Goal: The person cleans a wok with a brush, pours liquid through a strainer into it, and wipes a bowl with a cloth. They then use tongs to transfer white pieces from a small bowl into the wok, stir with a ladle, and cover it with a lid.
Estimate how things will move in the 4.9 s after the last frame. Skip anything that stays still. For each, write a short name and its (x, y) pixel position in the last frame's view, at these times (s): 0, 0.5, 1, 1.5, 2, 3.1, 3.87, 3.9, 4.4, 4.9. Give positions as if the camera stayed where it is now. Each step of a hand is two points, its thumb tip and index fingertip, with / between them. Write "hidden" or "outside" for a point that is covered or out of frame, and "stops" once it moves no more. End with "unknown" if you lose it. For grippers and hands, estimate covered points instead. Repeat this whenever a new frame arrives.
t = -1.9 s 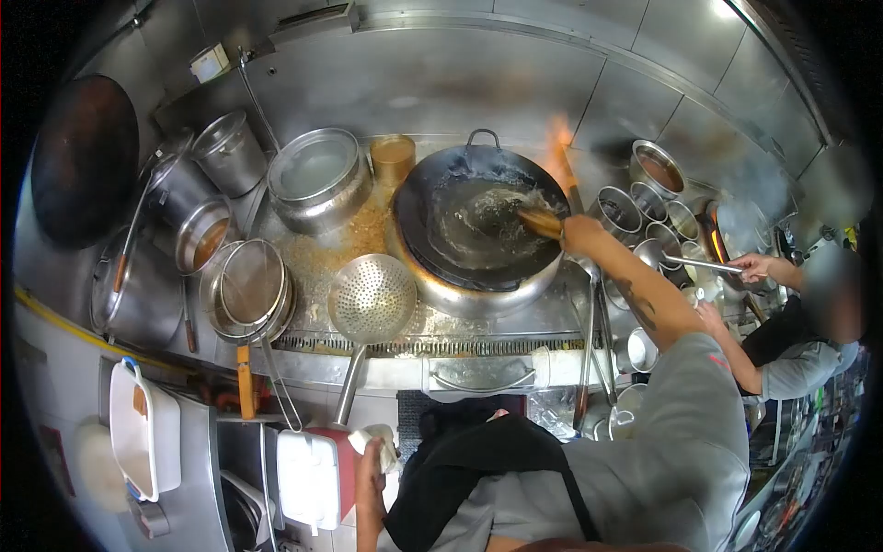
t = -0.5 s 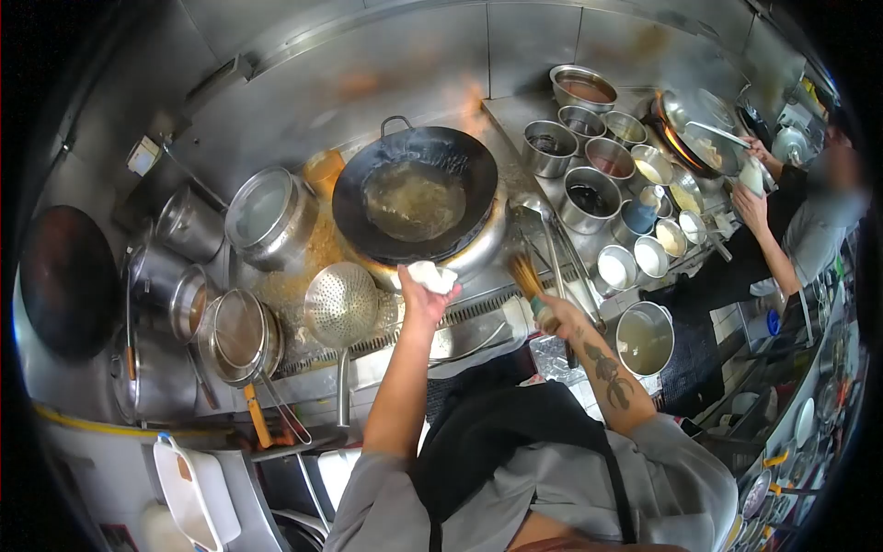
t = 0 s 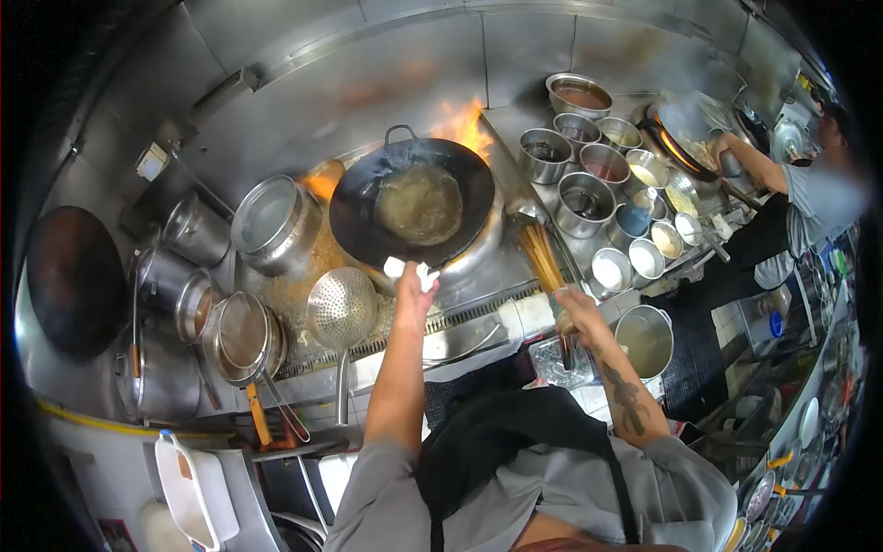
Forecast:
black wok: (413, 204) (414, 218) (411, 241) (415, 223) (418, 216) (408, 214) (421, 196) (422, 195) (410, 203) (416, 199)
bamboo wok brush: (546, 268) (532, 226) (427, 261) (395, 260) (411, 207) (478, 278) outside outside (390, 129) (389, 170)
white cloth: (411, 273) (401, 302) (397, 325) (393, 302) (395, 274) (356, 266) (416, 261) stops
left hand: (416, 262)/(420, 261) (410, 289)/(412, 289) (407, 316)/(404, 312) (412, 297)/(409, 293) (421, 277)/(400, 277) (377, 271)/(352, 260) (422, 253)/(428, 254) stops
right hand: (561, 294)/(560, 289) (555, 260)/(549, 251) (461, 296)/(457, 274) (423, 294)/(421, 277) (423, 225)/(420, 225) (511, 308)/(505, 282) outside outside (392, 130)/(397, 139) (403, 181)/(411, 177)

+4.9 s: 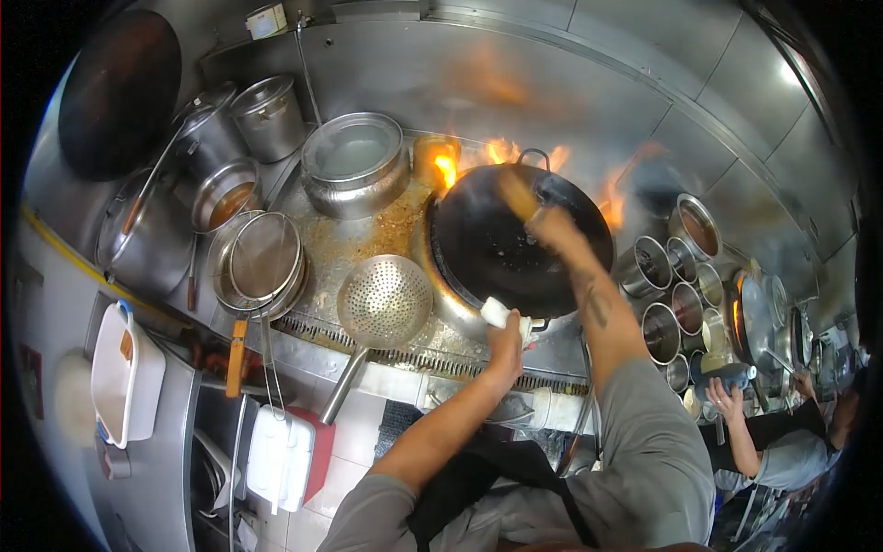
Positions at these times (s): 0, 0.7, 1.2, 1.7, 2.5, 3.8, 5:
bamboo wok brush: (523, 201) (555, 221) (589, 222) (582, 203) (512, 250) (572, 374) (570, 381)
white cloth: (504, 319) (505, 319) (507, 328) (410, 433) (363, 437) (502, 350) (405, 384)
left hand: (515, 310)/(515, 313) (516, 308)/(516, 310) (513, 315)/(523, 321) (407, 428)/(416, 421) (360, 432)/(370, 424) (485, 322)/(506, 332) (408, 394)/(392, 364)
right hand: (531, 222)/(538, 222) (565, 241)/(571, 227) (594, 242)/(604, 242) (587, 229)/(593, 219) (525, 272)/(529, 266) (573, 433)/(586, 418) outside/(545, 547)

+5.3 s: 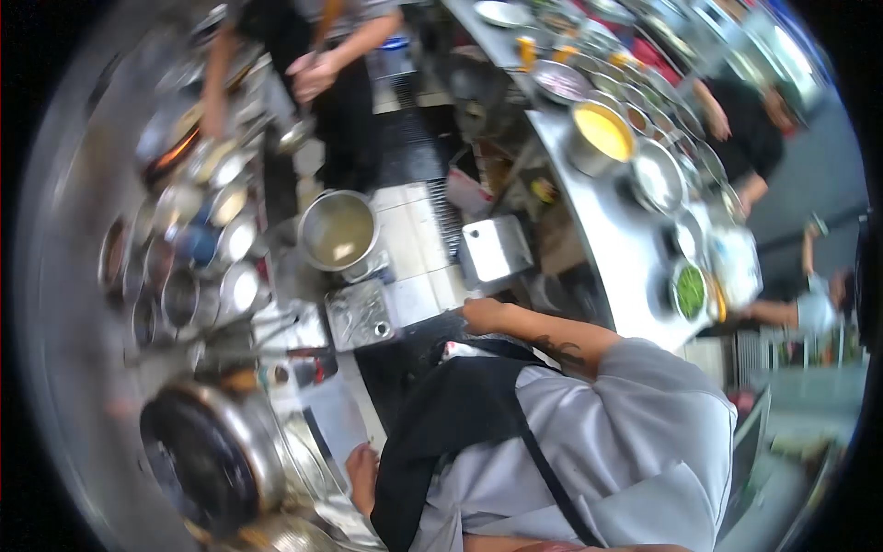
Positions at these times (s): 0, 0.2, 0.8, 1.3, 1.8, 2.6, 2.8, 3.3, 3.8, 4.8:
fine mesh strainer with metal handle: outside outside outside outside outside outside outside outside outside (131, 485)
wire skimmer with wooden handle: outside outside outside outside outside outside outside outside outside (207, 515)
left hand: (368, 453)/(371, 447) (362, 394)/(352, 387) (339, 348)/(318, 356) (343, 357)/(336, 359) (409, 485)/(411, 484) outside outside outside outside (264, 544)/(262, 539)
right hand: (468, 330)/(463, 316) (494, 341)/(491, 328) (564, 409)/(573, 415) (549, 352)/(553, 349) (482, 313)/(492, 311) (394, 454)/(393, 445) outside outside outside (205, 491)/(200, 486)

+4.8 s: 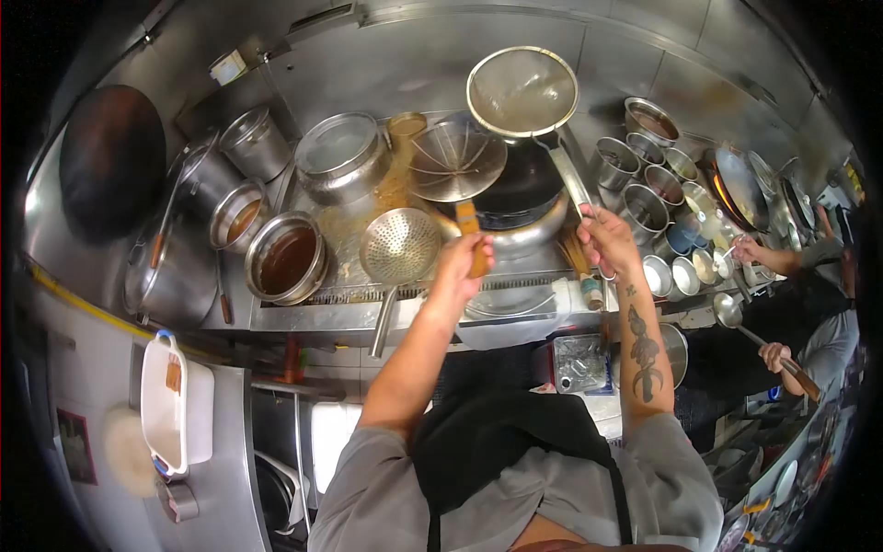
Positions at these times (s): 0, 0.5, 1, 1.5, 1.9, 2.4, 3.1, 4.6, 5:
white cloth: (434, 308) (434, 308) (441, 301) (420, 297) (264, 331) (246, 288) (252, 282) (333, 121) (356, 110)
fine mesh strainer with metal handle: (521, 92) (516, 148) (496, 165) stops
wire skimmer with wooden handle: (457, 159) (492, 165) stops
large steel bowl: (286, 258) (286, 258) (286, 258) (286, 258) (286, 258) (286, 258) (291, 260) (404, 143) (423, 144)
left hand: (476, 234)/(480, 235) (544, 228)/(552, 240) (454, 314)/(430, 290) (419, 304)/(419, 293) (248, 322)/(262, 317) (234, 273)/(244, 282) (254, 279)/(251, 276) (346, 121)/(344, 122) (371, 110)/(366, 112)
right hand: (586, 220)/(580, 211) (595, 229)/(588, 226) (573, 220)/(570, 224) (613, 259)/(607, 271) (464, 323)/(470, 329) (317, 273)/(320, 279) (317, 262)/(320, 265) (463, 156)/(464, 160) (480, 160)/(481, 163)

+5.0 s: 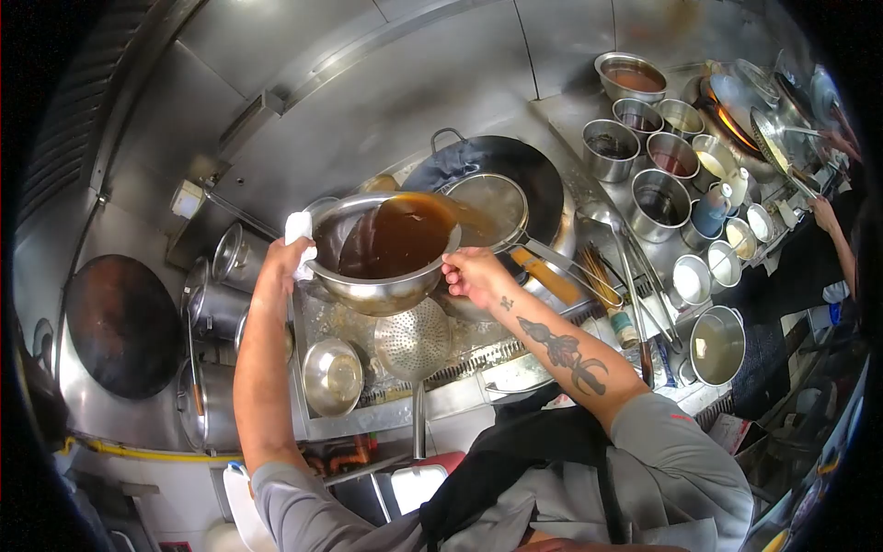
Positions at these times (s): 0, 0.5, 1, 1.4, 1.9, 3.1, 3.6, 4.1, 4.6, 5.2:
white cloth: (299, 241) (304, 228) (309, 207) (319, 178) (333, 153) (363, 123) (358, 126) (356, 139) (314, 167) (253, 240)
fine mesh strainer with metal handle: (484, 213) (484, 213) (484, 213) (484, 213) (484, 213) (480, 202) (484, 214) (475, 229) (460, 235) (444, 256)
large steel bowl: (382, 250) (383, 249) (385, 240) (385, 224) (385, 208) (391, 177) (384, 182) (381, 186) (371, 197) (321, 252)
left hand: (310, 243)/(309, 241) (314, 229)/(312, 232) (322, 209)/(311, 213) (331, 181)/(318, 189) (340, 162)/(326, 165) (360, 141)/(342, 130) (357, 148)/(335, 137) (356, 159)/(335, 145) (324, 184)/(301, 178) (260, 251)/(247, 250)
right hand: (444, 258)/(447, 262) (449, 260)/(451, 264) (452, 256)/(454, 259) (456, 251)/(456, 255) (595, 256)/(595, 243) (527, 267)/(526, 269) (521, 295)/(520, 291) (504, 314)/(505, 309) (481, 316)/(482, 314) (498, 349)/(490, 352)

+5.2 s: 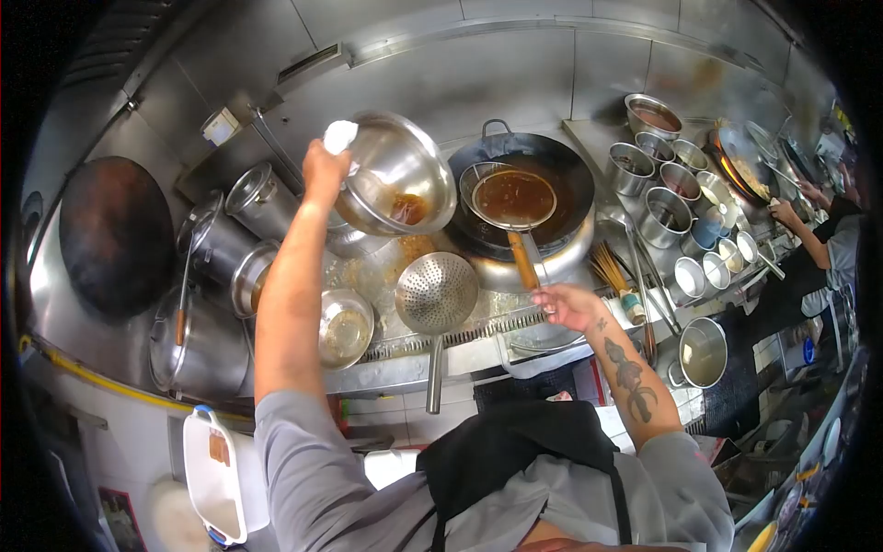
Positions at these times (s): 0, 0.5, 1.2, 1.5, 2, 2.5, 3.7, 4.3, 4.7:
white cloth: (339, 138) (271, 216) (230, 260) (226, 270) (238, 253) (289, 184) (757, 421) (766, 432) (773, 446)
fine mesh strainer with metal handle: (513, 197) (506, 194) (421, 115) (402, 170) (504, 198) (509, 196) (509, 196) hidden hidden
large steel bowl: (392, 175) (330, 238) (282, 283) (277, 292) (285, 280) (365, 236) (731, 457) (747, 450) (762, 450)
left hand: (345, 149)/(327, 147) (277, 224)/(266, 223) (236, 271)/(225, 271) (232, 280)/(222, 279) (244, 264)/(233, 261) (296, 203)/(287, 195) (751, 430)/(749, 418) (760, 436)/(765, 426) (769, 445)/(777, 441)
right hand: (546, 287)/(537, 290) (553, 270)/(549, 267) (468, 227)/(466, 219) (455, 239)/(455, 241) (567, 264)/(557, 268) (620, 319)/(602, 330) outside (658, 548)/(654, 549) (651, 547)/(650, 547)

